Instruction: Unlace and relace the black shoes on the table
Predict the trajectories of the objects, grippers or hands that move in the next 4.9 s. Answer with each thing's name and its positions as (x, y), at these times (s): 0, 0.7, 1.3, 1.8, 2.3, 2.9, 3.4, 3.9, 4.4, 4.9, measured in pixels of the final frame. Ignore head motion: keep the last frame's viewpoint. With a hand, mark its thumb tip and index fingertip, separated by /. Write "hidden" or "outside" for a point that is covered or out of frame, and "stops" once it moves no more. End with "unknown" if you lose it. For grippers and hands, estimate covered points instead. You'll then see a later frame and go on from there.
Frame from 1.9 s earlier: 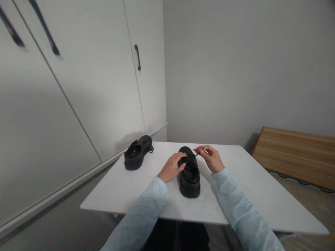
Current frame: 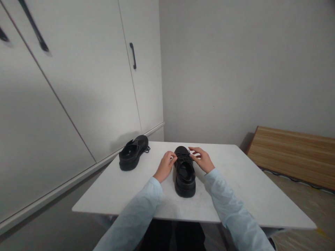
left hand: (176, 157)/(176, 159) (166, 151)/(165, 150) (183, 162)/(184, 159) (183, 162)/(184, 160) (184, 163)/(185, 160) (183, 162)/(184, 160) (183, 162)/(184, 159) (184, 162)/(185, 161) (183, 161)/(184, 161) (182, 162)/(182, 161)
right hand: (191, 155)/(188, 148) (188, 164)/(185, 160) (186, 161)/(185, 160) (185, 161)/(186, 160) (186, 162)/(186, 161) (188, 163)/(186, 160) (186, 160)/(188, 159) (189, 159)/(188, 158) (187, 159)/(189, 158) (192, 152)/(194, 153)

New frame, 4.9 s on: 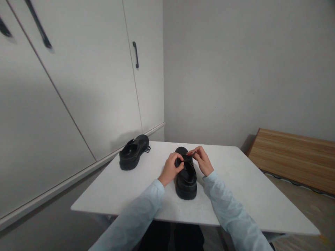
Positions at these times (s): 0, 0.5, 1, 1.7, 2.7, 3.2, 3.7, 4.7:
left hand: (182, 163)/(183, 161) (182, 162)/(181, 157) (169, 152)/(171, 153) (175, 156)/(179, 151) (184, 167)/(186, 155) stops
right hand: (193, 152)/(195, 154) (196, 150)/(196, 153) (202, 148)/(205, 147) (198, 152)/(199, 152) (188, 158)/(189, 160) (189, 155)/(190, 158) (189, 158)/(191, 154) (198, 151)/(200, 149)

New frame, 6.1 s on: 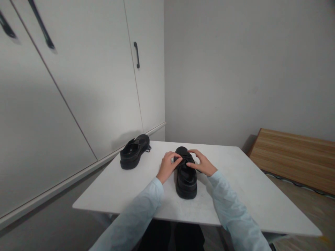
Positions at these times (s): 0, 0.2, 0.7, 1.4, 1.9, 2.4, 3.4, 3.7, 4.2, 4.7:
left hand: (181, 158)/(181, 159) (183, 160)/(182, 159) (183, 160)/(183, 160) (186, 155)/(186, 156) (180, 153)/(176, 151) (172, 148)/(172, 149) (183, 160)/(184, 154) (184, 163)/(185, 156) (184, 163)/(185, 156) (182, 159)/(185, 156)
right hand: (187, 163)/(187, 152) (186, 169)/(185, 154) (185, 167)/(184, 153) (186, 167)/(184, 153) (186, 166)/(185, 152) (186, 167)/(185, 152) (189, 158)/(190, 158) (190, 157)/(190, 158) (190, 155)/(191, 156) (197, 152)/(199, 149)

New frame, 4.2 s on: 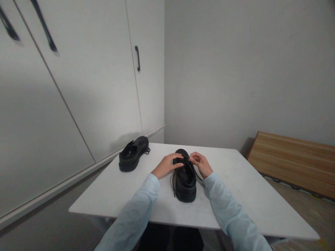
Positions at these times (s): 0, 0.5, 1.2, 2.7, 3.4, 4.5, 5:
left hand: (183, 165)/(184, 158) (181, 161)/(184, 158) (181, 161)/(184, 158) (181, 161)/(182, 157) (181, 160)/(180, 161) (179, 158)/(179, 159) (181, 160)/(178, 156)
right hand: (189, 158)/(190, 159) (196, 155)/(198, 151) (199, 156)/(196, 155) (186, 165)/(186, 151) (184, 167)/(184, 155) stops

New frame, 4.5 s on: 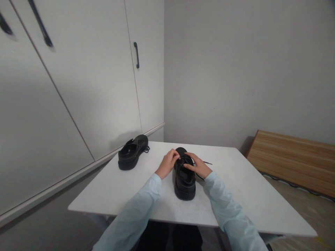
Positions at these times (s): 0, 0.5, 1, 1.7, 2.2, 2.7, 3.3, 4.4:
left hand: (179, 156)/(179, 157) (181, 158)/(177, 155) (177, 154)/(174, 153) (176, 160)/(175, 157) (167, 151)/(166, 149) (162, 146)/(163, 145) (167, 147)/(169, 163) (178, 155)/(182, 154)
right hand: (184, 165)/(184, 154) (184, 165)/(184, 154) (184, 165)/(184, 154) (184, 165)/(184, 154) (185, 165)/(184, 154) (185, 165)/(184, 154) (189, 157)/(185, 154) (190, 158)/(190, 158)

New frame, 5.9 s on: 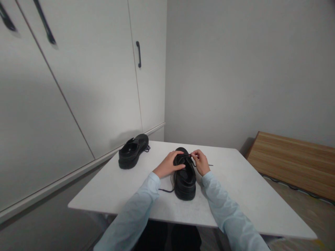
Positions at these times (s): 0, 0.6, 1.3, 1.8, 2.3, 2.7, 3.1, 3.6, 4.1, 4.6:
right hand: (192, 153)/(192, 156) (190, 155)/(193, 152) (192, 153)/(194, 152) (192, 158)/(192, 158) (198, 157)/(199, 158) (204, 153)/(205, 154) (205, 149)/(208, 152) (199, 152)/(200, 153) (203, 153)/(203, 153) (199, 152)/(201, 153)

